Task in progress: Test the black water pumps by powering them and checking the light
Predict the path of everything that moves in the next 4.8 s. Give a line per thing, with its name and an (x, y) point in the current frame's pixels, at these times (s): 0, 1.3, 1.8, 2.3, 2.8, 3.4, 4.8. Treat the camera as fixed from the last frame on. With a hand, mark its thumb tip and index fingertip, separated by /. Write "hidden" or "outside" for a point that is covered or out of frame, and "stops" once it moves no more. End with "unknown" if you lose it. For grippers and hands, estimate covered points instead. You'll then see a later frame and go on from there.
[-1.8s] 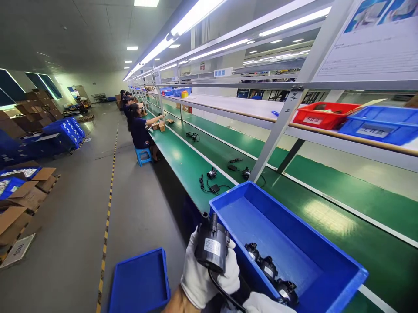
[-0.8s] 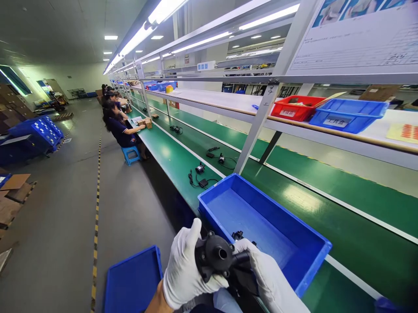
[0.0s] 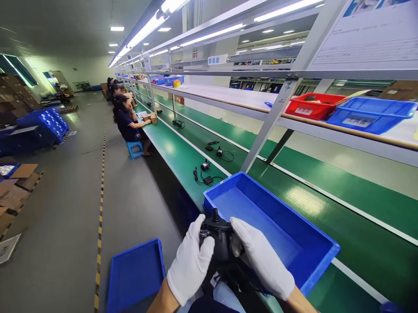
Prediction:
black water pump with cable and adapter: (217, 238) (273, 234) (389, 187) (322, 186) (294, 183) stops
black water pump with cable and adapter: (243, 236) (243, 236) (243, 236) (242, 238) (242, 240) (252, 217) (204, 230)
left hand: (207, 237)/(203, 217) (259, 220)/(258, 242) (356, 147)/(353, 150) (304, 167)/(298, 167) (261, 196)/(259, 201) (248, 204)/(254, 209) (183, 221)/(212, 234)

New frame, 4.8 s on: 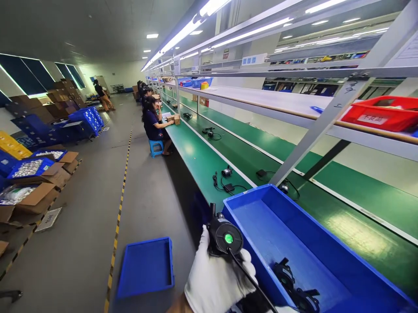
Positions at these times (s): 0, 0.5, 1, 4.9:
black water pump with cable and adapter: (225, 238) (227, 249) (257, 284) (272, 166)
left hand: (205, 224)/(237, 245) (209, 226)/(249, 250) outside/(240, 243) (341, 189)/(336, 188)

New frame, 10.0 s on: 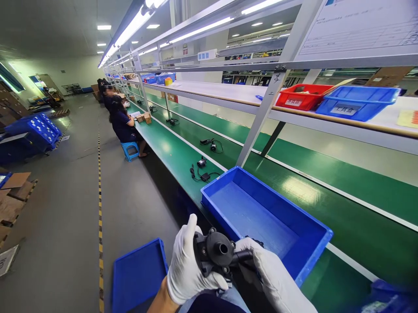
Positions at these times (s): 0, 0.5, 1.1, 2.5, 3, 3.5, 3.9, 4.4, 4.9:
black water pump with cable and adapter: (216, 253) (217, 249) (205, 238) (267, 232) outside (331, 155) (219, 152) stops
left hand: (227, 283)/(190, 217) (221, 299)/(190, 215) (190, 229)/(201, 221) (258, 235)/(255, 231) (310, 170)/(319, 175) unknown
right hand: (244, 246)/(235, 266) (236, 234)/(239, 255) (221, 228)/(230, 261) unknown

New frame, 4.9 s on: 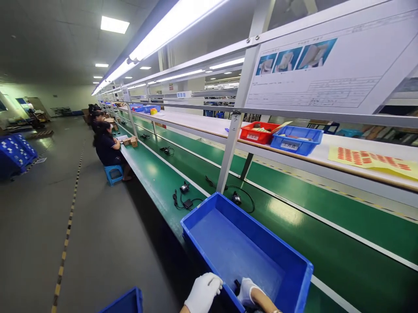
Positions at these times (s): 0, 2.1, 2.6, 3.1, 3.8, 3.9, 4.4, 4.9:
black water pump with cable and adapter: (239, 289) (171, 302) (171, 308) outside outside outside outside outside
left hand: (218, 280)/(224, 287) (162, 285)/(187, 308) (154, 282)/(187, 287) outside/(184, 293) outside/(167, 283) outside/(167, 283) outside/(166, 276) outside/(167, 271)

